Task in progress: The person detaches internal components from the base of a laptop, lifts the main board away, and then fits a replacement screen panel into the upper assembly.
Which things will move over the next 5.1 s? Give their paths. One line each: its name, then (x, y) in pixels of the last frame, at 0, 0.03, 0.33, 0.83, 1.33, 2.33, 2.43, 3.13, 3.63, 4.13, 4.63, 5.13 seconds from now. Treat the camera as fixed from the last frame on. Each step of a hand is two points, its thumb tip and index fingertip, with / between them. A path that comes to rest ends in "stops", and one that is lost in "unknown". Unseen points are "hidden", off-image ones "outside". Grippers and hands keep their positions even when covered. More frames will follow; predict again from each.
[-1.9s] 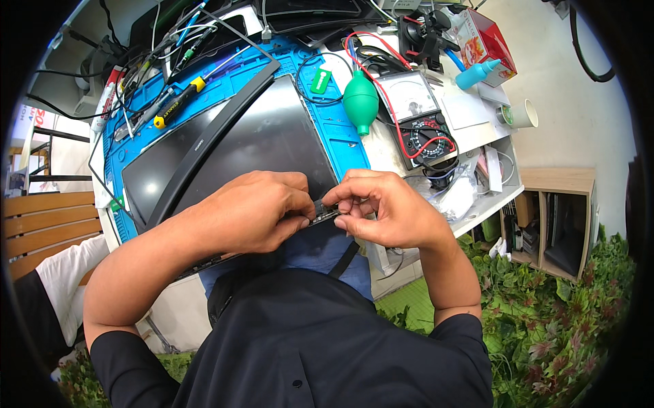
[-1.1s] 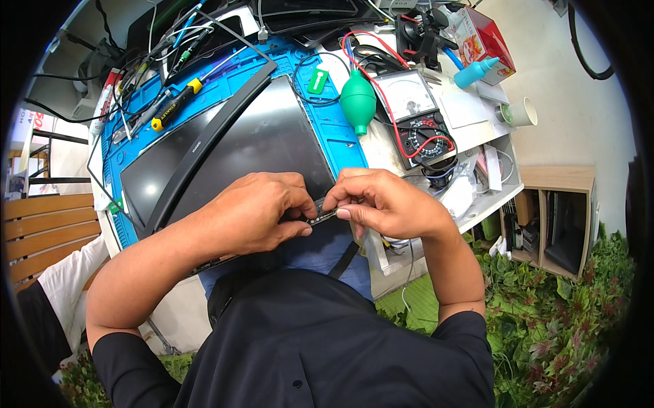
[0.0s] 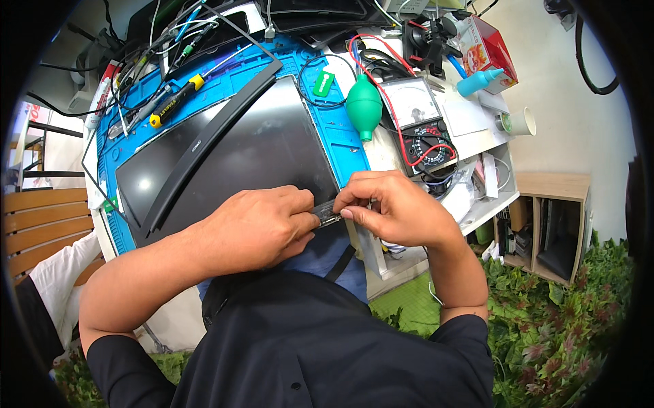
left hand: (302, 239)/(312, 224) (302, 239)/(312, 224) (301, 242)/(313, 224) (303, 242)/(317, 223) (302, 238)/(319, 220) (318, 224)/(310, 208) (325, 218)/(308, 205) (322, 214)/(312, 202) (317, 214)/(311, 203) (318, 214)/(311, 203) (304, 214)/(307, 205) (306, 217)/(313, 203)
right hand: (346, 214)/(341, 209) (347, 215)/(342, 210) (354, 219)/(344, 210) (350, 215)/(343, 207) (354, 215)/(347, 207) (349, 206)/(344, 201) (349, 207)/(345, 201) (350, 208)/(343, 202) (339, 202)/(337, 197) (344, 202)/(332, 186) (326, 208)/(320, 183) (353, 235)/(351, 219)

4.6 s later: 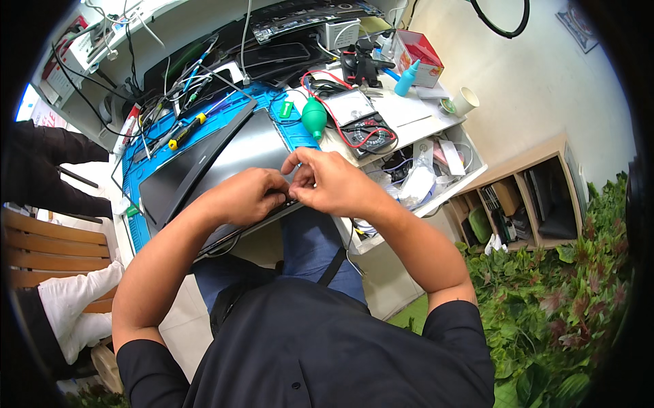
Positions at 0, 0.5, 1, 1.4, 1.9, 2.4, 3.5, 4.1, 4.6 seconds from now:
left hand: (283, 201)/(286, 198) (285, 205)/(290, 196) (288, 213)/(290, 197) (265, 201)/(270, 182) (145, 270)/(143, 249) (180, 276)/(175, 266) (178, 277)/(176, 267) stops
right hand: (296, 190)/(289, 172) (323, 212)/(318, 198) (302, 226)/(310, 186) (305, 228)/(310, 180) (232, 286)/(215, 264) (193, 270)/(186, 263) (195, 270)/(188, 263) (197, 270)/(189, 264) (202, 271)/(188, 263)

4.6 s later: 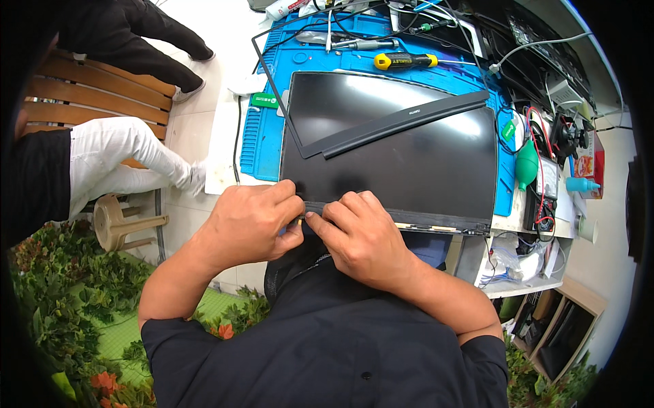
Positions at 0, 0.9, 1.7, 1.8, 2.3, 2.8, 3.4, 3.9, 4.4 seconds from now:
black plastic screen bezel: (414, 113) (414, 113) (414, 113) (414, 113) (415, 112) (412, 120) (402, 117) (395, 111) (489, 135)
left hand: (291, 221)/(291, 215) (280, 222)/(288, 207) (258, 200)/(268, 186) (254, 182)/(261, 168) (292, 91)/(274, 107) (251, 82)/(254, 88) (251, 87)/(252, 89) (239, 94)/(237, 94) (171, 119)/(166, 114)
right hand: (331, 234)/(318, 216) (331, 231)/(315, 213) (328, 231)/(316, 212) (329, 235)/(321, 213) (382, 272)/(387, 263) (404, 256)/(409, 249) (323, 225)/(321, 212) (326, 228)/(322, 217) (471, 171)/(514, 136)

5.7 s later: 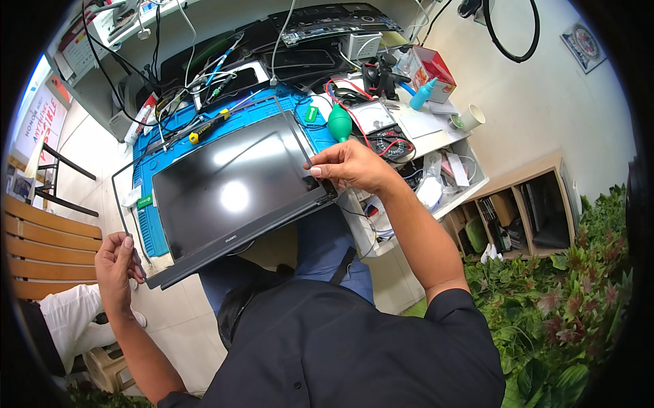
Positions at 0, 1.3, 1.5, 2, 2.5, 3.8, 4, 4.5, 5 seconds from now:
black plastic screen bezel: (231, 240) (271, 220) (269, 223) (274, 216) (272, 218) (283, 213) (279, 218) (273, 224) (269, 230)
black display cable with gold connector: hidden hidden hidden hidden hidden (189, 267) (191, 266) (186, 276) (189, 286)
left hand: (127, 236)/(131, 240) (159, 226)/(158, 227) (158, 230)/(157, 232) (145, 218)/(143, 218) (163, 219)/(160, 220) (191, 271)/(183, 264) (190, 272)/(183, 266) (191, 275)/(185, 270) (185, 280)/(185, 275)
right hand: (310, 173)/(306, 169) (340, 167)/(338, 160) (335, 166)/(332, 158) (340, 166)/(340, 160) (339, 163)/(336, 158) (339, 160)/(337, 157) (337, 162)/(336, 160) (334, 162)/(334, 164) (332, 164)/(333, 165)

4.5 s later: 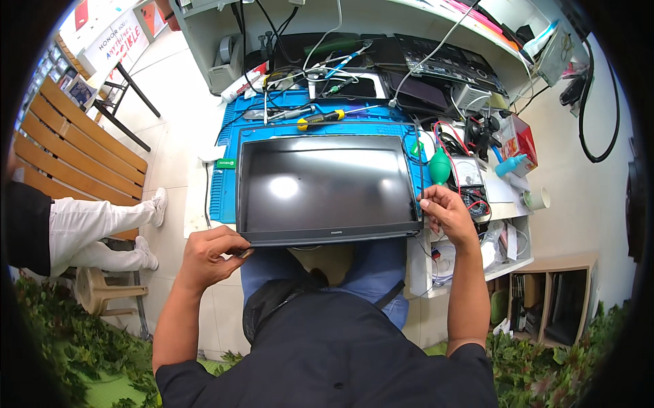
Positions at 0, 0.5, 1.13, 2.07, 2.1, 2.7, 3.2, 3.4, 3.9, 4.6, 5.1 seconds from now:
black plastic screen bezel: (336, 232) (333, 236) (342, 235) (336, 233) (336, 233) (345, 214) (343, 227) stops
black display cable with gold connector: (245, 253) (244, 264) (249, 262) (249, 262) (249, 262) (249, 262) (250, 264) (248, 266) (249, 267) (248, 267) (247, 261)
left hand: (248, 253)/(245, 247) (239, 256)/(245, 252) (231, 221)/(236, 210) (243, 227)/(234, 200) (243, 227)/(234, 200) (236, 257)/(241, 240) (241, 257)/(246, 244) (243, 257)/(247, 246) stops
right hand: (421, 200)/(420, 201) (419, 201)/(418, 202) (424, 201)/(421, 198) (423, 203)/(419, 193) (422, 202)/(419, 192) (434, 190)/(428, 185) (431, 192)/(424, 187) stops

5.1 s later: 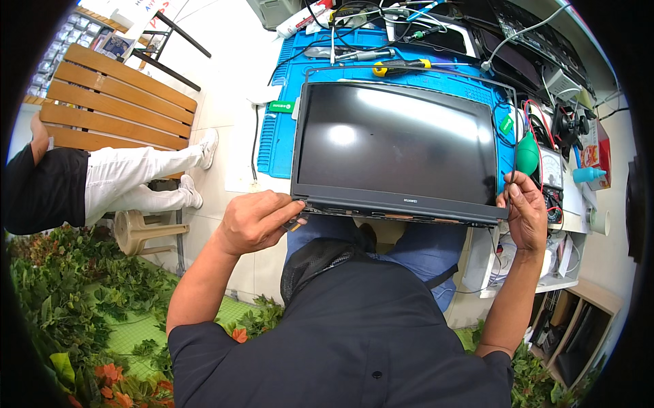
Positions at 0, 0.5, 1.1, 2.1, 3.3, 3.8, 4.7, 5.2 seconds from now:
black plastic screen bezel: (410, 201) (409, 201) (408, 203) (402, 209) (402, 194) (398, 199) stops
black display cable with gold connector: (297, 222) (294, 213) (295, 212) (287, 213) hidden hidden hidden hidden
left hand: (296, 219)/(301, 203) (300, 217)/(299, 205) (299, 216)/(302, 205) (293, 182)/(286, 163) (283, 167)/(279, 146) (353, 217)/(361, 202) (383, 211)/(390, 206) (383, 212)/(389, 208)
right hand: (513, 184)/(506, 174) (513, 184)/(506, 174) (514, 184)/(506, 175) (501, 193)/(499, 178) (497, 194)/(496, 170) (491, 191)/(487, 166) (487, 181)/(486, 158) (485, 191)/(488, 169)

